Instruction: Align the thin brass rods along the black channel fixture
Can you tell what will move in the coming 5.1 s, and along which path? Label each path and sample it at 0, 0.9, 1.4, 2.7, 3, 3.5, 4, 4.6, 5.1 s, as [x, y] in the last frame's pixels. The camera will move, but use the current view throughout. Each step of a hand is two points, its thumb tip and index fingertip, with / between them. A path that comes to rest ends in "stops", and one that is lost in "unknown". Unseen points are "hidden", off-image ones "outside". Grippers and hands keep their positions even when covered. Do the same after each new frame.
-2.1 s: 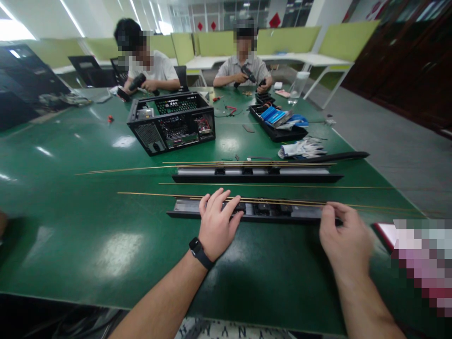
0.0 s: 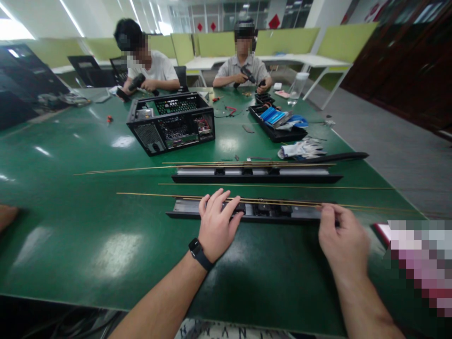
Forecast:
thin brass rod: [309, 203] [303, 204] [296, 203] [277, 203] [269, 202] [263, 202] [254, 202] [245, 202] [238, 201]
right hand: [324, 208]/[322, 206] [318, 208]/[315, 205] [315, 209]/[312, 205] [308, 211]/[307, 202] [300, 215]/[298, 204] [301, 214]/[299, 203] [303, 213]/[303, 201] [312, 209]/[307, 205] [308, 211]/[304, 205]

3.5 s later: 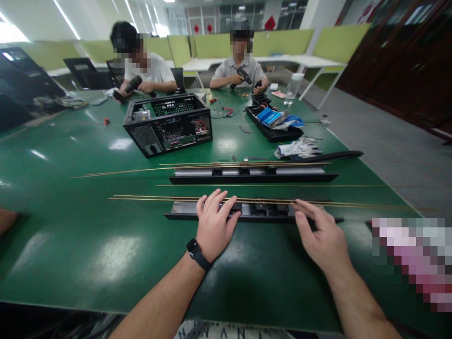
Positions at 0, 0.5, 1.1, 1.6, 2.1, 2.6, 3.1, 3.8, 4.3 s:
thin brass rod: [261, 202] [252, 201] [243, 202] [235, 201] [222, 201] [217, 201] stops
right hand: [298, 212]/[296, 201] [300, 211]/[300, 200] [308, 208]/[304, 204] [305, 209]/[301, 203] [298, 212]/[296, 203] [295, 213]/[293, 203] [293, 214]/[292, 203] [303, 209]/[301, 203] [302, 209]/[302, 204]

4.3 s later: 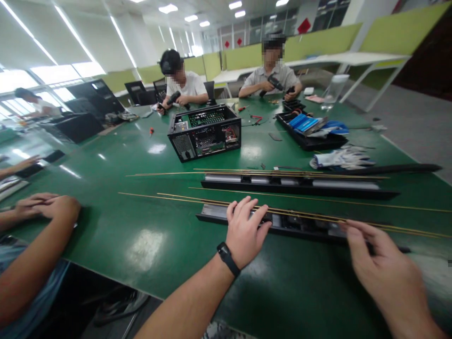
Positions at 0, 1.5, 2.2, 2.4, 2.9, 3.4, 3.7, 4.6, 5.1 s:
thin brass rod: [242, 207] [226, 206] [219, 206] [222, 205] [220, 205] [216, 205] stops
right hand: [348, 229]/[346, 224] [341, 231]/[338, 220] [336, 232]/[335, 219] [341, 230]/[339, 221] [339, 231]/[337, 221] [336, 231]/[333, 220] [338, 230]/[335, 220] [334, 233]/[332, 219] [356, 229]/[348, 222]

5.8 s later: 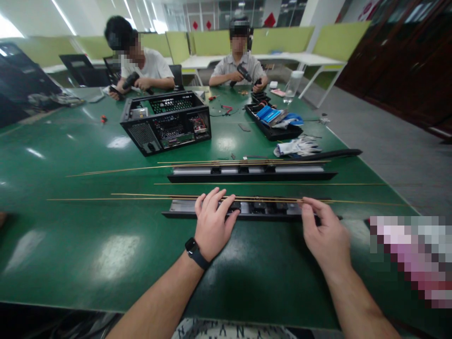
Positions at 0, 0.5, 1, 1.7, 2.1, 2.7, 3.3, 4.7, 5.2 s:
thin brass rod: [194, 200] [198, 200] [200, 200] [207, 200] [212, 200] [236, 200] [246, 200] [266, 201] [273, 201]
right hand: [304, 206]/[302, 199] [305, 206]/[302, 200] [306, 206]/[302, 201] [314, 204]/[310, 201] [309, 205]/[305, 201] [321, 204]/[320, 202] [311, 205]/[309, 201] [305, 206]/[303, 201] [305, 207]/[303, 203]

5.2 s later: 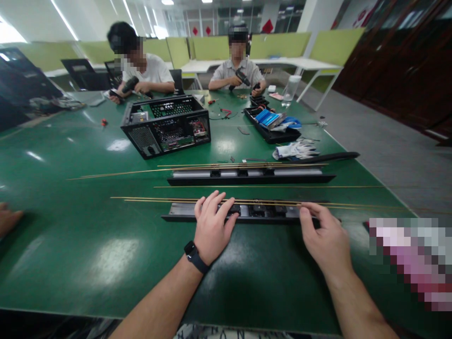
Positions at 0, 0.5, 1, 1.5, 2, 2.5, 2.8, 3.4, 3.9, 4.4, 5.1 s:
thin brass rod: [272, 203] [280, 204] [288, 204] [297, 204] [303, 204] [306, 203] [305, 203] [308, 204] [312, 204] stops
right hand: [304, 209]/[302, 206] [306, 208]/[303, 206] [313, 207]/[310, 205] [315, 207]/[312, 205] [317, 207]/[313, 205] [315, 207]/[313, 205] [310, 208]/[306, 205] [314, 207]/[310, 205] [317, 207]/[313, 205] stops

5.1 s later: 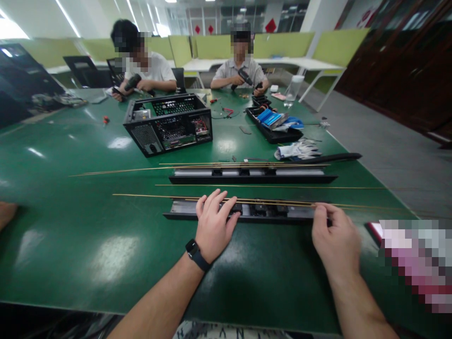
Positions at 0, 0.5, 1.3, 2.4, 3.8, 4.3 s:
thin brass rod: [314, 204] [314, 204] [307, 205] [291, 204] [268, 203] [261, 202]
right hand: [320, 208]/[316, 207] [319, 208]/[315, 206] [314, 208]/[310, 206] [296, 213]/[293, 205] [295, 214]/[294, 204] [301, 211]/[299, 203]

